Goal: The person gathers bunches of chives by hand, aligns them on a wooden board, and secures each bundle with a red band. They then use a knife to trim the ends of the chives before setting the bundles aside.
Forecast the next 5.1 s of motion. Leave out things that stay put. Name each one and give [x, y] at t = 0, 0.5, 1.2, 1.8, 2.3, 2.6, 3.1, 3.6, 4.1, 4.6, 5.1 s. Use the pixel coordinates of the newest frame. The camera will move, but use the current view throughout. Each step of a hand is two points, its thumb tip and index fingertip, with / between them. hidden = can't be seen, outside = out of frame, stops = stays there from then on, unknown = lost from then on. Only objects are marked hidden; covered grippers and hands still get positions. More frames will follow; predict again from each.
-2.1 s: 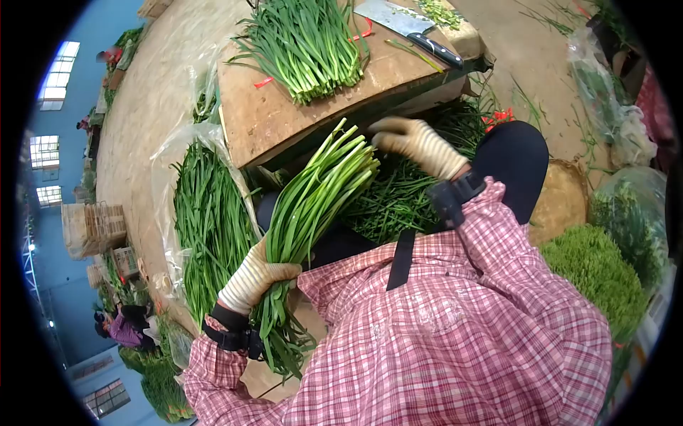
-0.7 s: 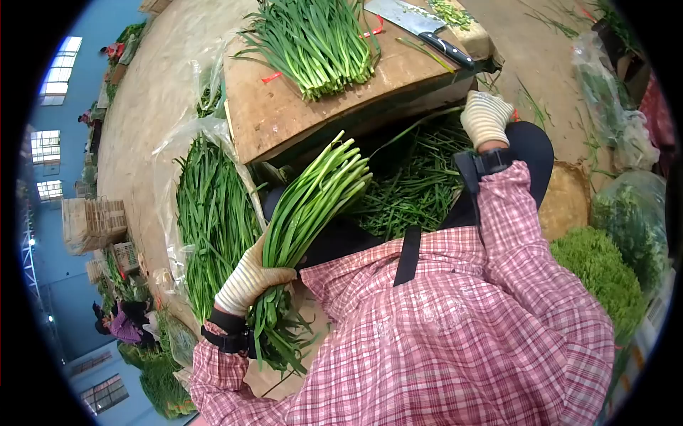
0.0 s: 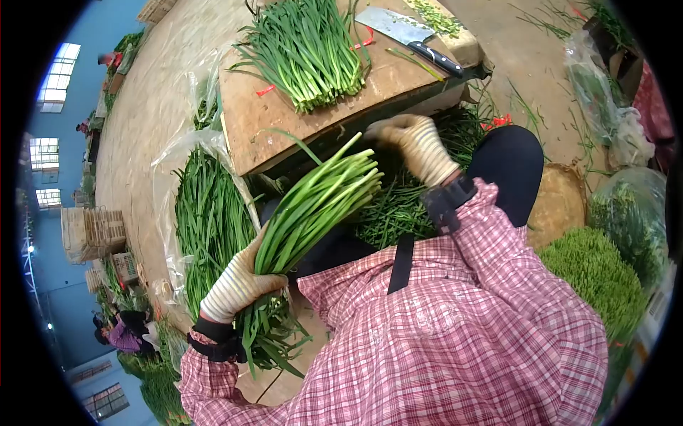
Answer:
bunch of green chives: [301, 222] [290, 217] [292, 230] [311, 237] [312, 231] [315, 229] [304, 232] [272, 212] [271, 222] [275, 223] [282, 229]
left hand: [285, 282]/[277, 224] [250, 252]/[276, 219] [255, 255]/[283, 236] [270, 260]/[294, 241] [266, 263]/[291, 242] [270, 260]/[299, 240] [260, 260]/[279, 243] [253, 272]/[247, 234] [267, 272]/[274, 253] [271, 269]/[283, 249] [280, 277]/[292, 263]
right hand: [376, 130]/[373, 127] [341, 169]/[340, 158] [389, 121]/[390, 108] [351, 191]/[347, 180] [381, 165]/[371, 154] [356, 187]/[355, 176] [358, 179]/[352, 172] [363, 162]/[355, 168] [333, 208]/[332, 193] [324, 169]/[326, 167] [382, 126]/[391, 121]

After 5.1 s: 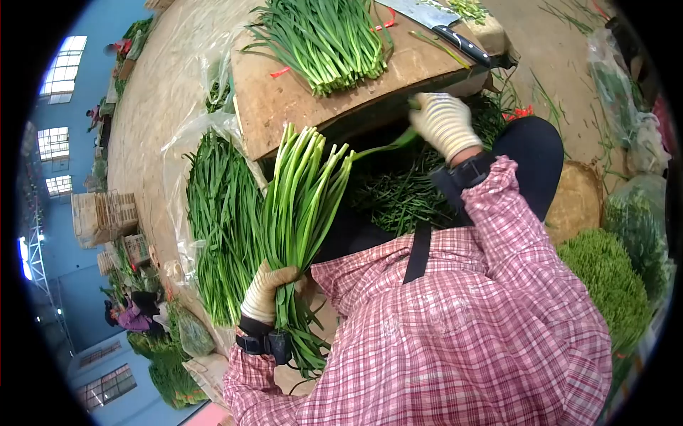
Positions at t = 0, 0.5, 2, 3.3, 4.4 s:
bunch of green chives: [297, 218] [310, 213] [326, 220] [333, 194] [570, 32]
left hand: [294, 268]/[307, 253] [313, 263]/[314, 247] [319, 275]/[315, 244] [330, 255]/[335, 231] [323, 177]/[330, 163]
right hand: [404, 112]/[413, 107] [362, 142]/[362, 150] [358, 181]/[348, 167] [397, 130]/[354, 115] unknown

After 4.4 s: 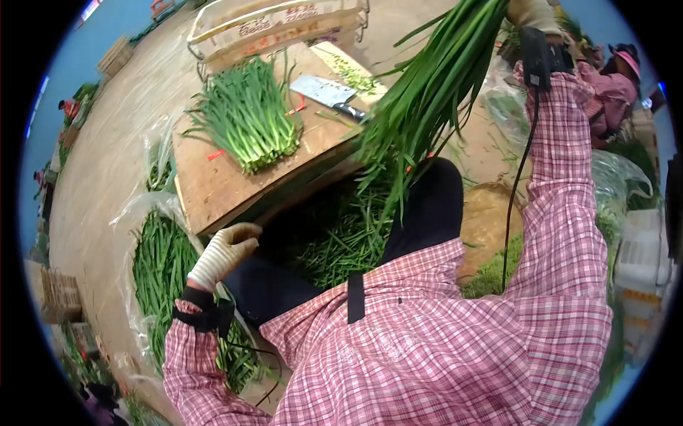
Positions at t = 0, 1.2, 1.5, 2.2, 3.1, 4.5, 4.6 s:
bunch of green chives: [443, 75] outside [72, 120] [219, 193] [215, 211] stops
left hand: [259, 241]/[263, 230] [147, 64]/[364, 46] [69, 220]/[76, 197] [232, 221]/[259, 197] [246, 247]/[260, 221] [264, 246]/[262, 233] [265, 246]/[262, 233]
right hand: outside outside [135, 253]/[121, 276] [280, 228]/[278, 188] [225, 184]/[234, 178] [240, 190]/[230, 179] [241, 193]/[234, 180]

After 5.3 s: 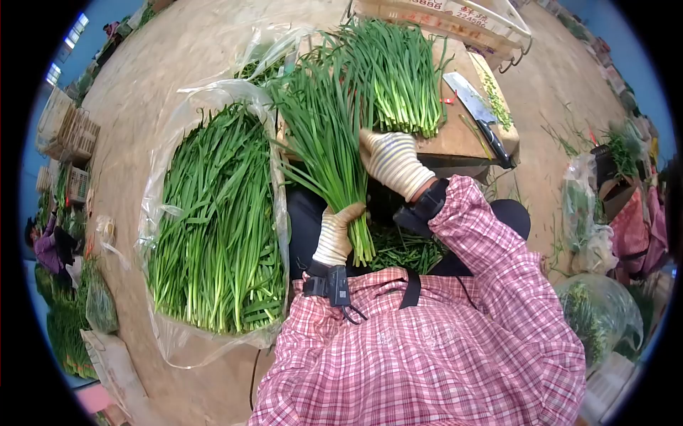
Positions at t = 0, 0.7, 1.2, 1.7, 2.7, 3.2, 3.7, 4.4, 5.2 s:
bunch of green chives: [329, 144] [318, 143] [340, 141] [343, 28] [352, 28] [404, 52] [421, 41] [414, 52] [414, 52]
left hand: [360, 204]/[356, 191] [358, 207]/[353, 192] [370, 194]/[358, 176] [356, 79]/[347, 61] [387, 82]/[389, 68] [402, 57]/[383, 51] [424, 89]/[426, 88] [385, 57]/[388, 48] [400, 81]/[403, 71]
right hand: [364, 146]/[369, 140] [350, 97]/[356, 94] [351, 152]/[339, 135] [331, 60]/[330, 35] [377, 143]/[395, 105] [403, 96]/[401, 104] [416, 111]/[409, 104] [447, 85]/[446, 87] [415, 55]/[421, 60]

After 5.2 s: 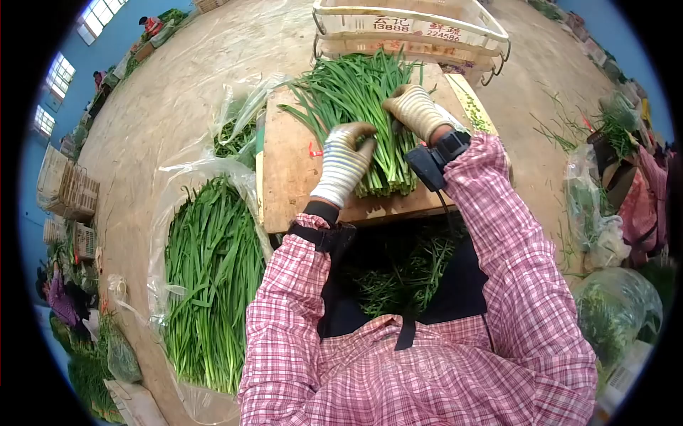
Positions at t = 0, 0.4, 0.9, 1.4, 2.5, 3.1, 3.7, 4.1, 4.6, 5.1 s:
bunch of green chives: [363, 112] [363, 112] [363, 112] [380, 121] [324, 132] [356, 123] [381, 114] [377, 133] [325, 130] [329, 132]
stack of cleaned chives: [374, 106] [374, 106] [374, 106] [386, 123] [331, 126] [342, 123] [363, 115] [359, 134] [322, 130] [322, 132]
red band: [315, 150] [315, 150] [321, 153] [352, 113] [368, 164] hidden hidden hidden [388, 133] hidden
left hand: [372, 137]/[373, 125] [394, 140]/[393, 120] [312, 147]/[302, 136] [359, 113]/[354, 115] [373, 161]/[370, 163] [384, 124]/[383, 131] [381, 130]/[378, 133] [379, 125]/[380, 129] [387, 139]/[389, 130] [377, 139]/[380, 133]
right hand: [384, 102]/[393, 103] [401, 114]/[395, 116] [430, 137]/[441, 134] [407, 103]/[408, 104] [394, 127]/[397, 127] [401, 148]/[404, 143] [390, 143]/[395, 138] [402, 149]/[406, 146] [385, 147]/[388, 146] [382, 134]/[394, 132]

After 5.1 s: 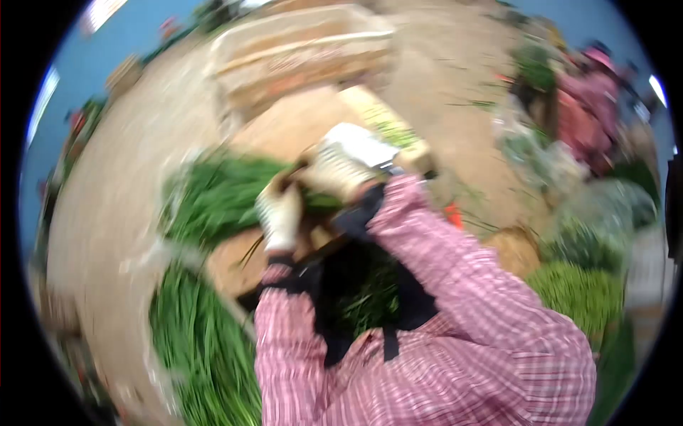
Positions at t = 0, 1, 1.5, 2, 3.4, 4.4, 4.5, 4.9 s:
bunch of green chives: [235, 192] [247, 185] [246, 187] [243, 184] [231, 193] [236, 193] stops
stack of cleaned chives: [235, 192] [247, 185] [246, 187] [243, 184] [231, 193] [236, 193] stops
red band: hidden hidden hidden [298, 191] [300, 209] [299, 179] [301, 178] [297, 191]
left hand: [293, 178]/[294, 171] [291, 170]/[288, 165] [293, 180]/[292, 176] [288, 178]/[286, 173] [301, 175]/[300, 144] [294, 189]/[293, 179] [292, 184]/[291, 177] [290, 185]/[280, 162]
right hand: [291, 172]/[304, 165] [302, 163]/[306, 163] [300, 168]/[303, 165] [309, 176]/[311, 170] [300, 190]/[302, 186] [299, 171]/[296, 167] [308, 170]/[308, 165] [326, 163]/[325, 158]

